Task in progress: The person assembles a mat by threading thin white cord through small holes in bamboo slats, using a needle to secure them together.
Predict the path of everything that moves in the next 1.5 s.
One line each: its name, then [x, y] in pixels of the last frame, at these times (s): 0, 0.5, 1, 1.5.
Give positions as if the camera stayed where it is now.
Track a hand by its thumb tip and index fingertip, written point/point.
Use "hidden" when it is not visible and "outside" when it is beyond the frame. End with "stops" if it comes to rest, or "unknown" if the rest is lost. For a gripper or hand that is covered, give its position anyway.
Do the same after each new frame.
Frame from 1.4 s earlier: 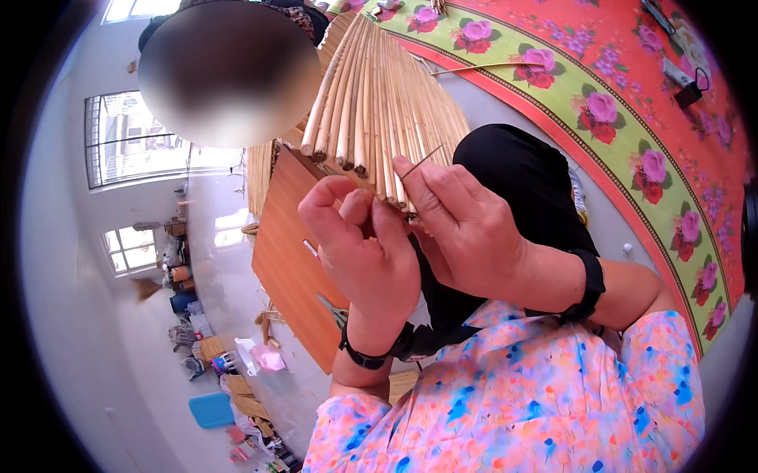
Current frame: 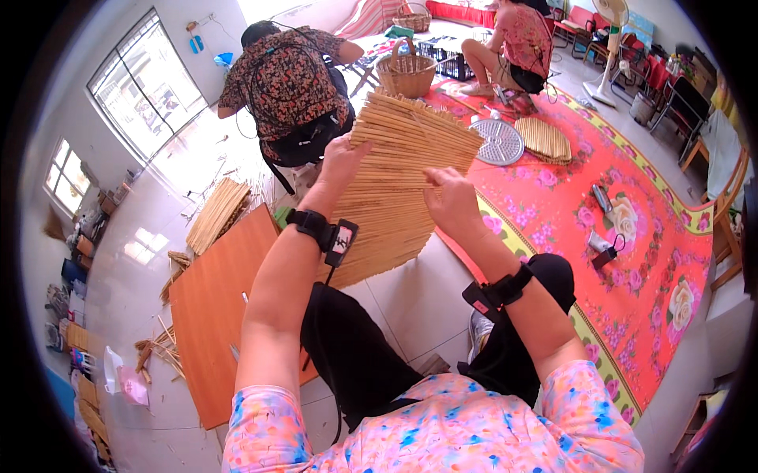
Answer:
bamboo slat mat: [388, 183] [414, 200] [429, 240] [436, 240]
left hand: [372, 144]/[375, 134] [421, 185]/[401, 150] [462, 312]/[445, 253] [472, 332]/[468, 276]
right hand: [430, 190]/[428, 168] [440, 182]/[432, 177] [482, 235]/[464, 245] [476, 231]/[481, 250]

